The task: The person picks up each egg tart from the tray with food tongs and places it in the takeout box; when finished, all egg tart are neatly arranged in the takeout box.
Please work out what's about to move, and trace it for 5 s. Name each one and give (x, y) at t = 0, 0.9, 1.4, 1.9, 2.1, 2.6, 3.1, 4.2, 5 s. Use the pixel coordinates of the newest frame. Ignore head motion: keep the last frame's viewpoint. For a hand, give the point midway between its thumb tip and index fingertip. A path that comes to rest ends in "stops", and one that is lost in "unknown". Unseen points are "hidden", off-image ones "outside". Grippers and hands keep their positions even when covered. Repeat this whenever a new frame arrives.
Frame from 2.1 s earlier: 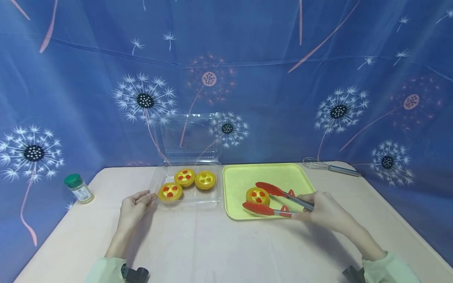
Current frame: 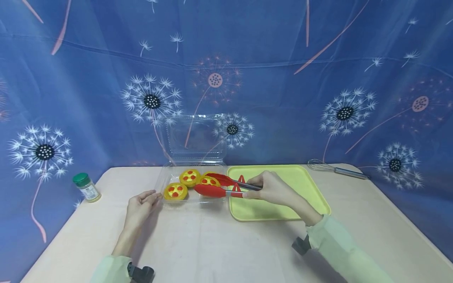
red and steel food tongs: (232, 189) (221, 189) (221, 189) (220, 189) (219, 189) (221, 188) (222, 187) (255, 183) (358, 198)
egg tart with red fruit topping: (210, 184) (202, 188) (202, 187) (200, 188) (201, 188) (201, 193) stops
right hand: (248, 197) (238, 197) (238, 197) (236, 198) (236, 198) (237, 197) (238, 196) (270, 187) (376, 204)

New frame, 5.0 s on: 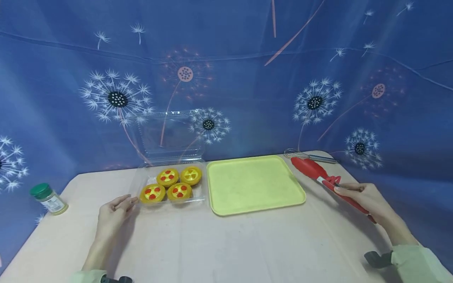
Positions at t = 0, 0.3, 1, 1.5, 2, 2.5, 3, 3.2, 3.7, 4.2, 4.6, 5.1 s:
red and steel food tongs: (328, 183) (340, 188) (340, 192) (339, 194) (337, 195) (338, 201) stops
clear plastic takeout box with hinged lid: (173, 162) (173, 162) (173, 162) (173, 162) (173, 162) (173, 162) (173, 162) (173, 162) (173, 162) (173, 163) (173, 162) (170, 171)
left hand: (132, 199) (131, 199) (131, 199) (132, 199) (131, 200) (132, 199) (133, 195) (131, 183) (136, 161) (142, 158) stops
right hand: (344, 187) (357, 195) (351, 204) (350, 207) (350, 207) (329, 186) (249, 179) (230, 178) (212, 165) (207, 153) stops

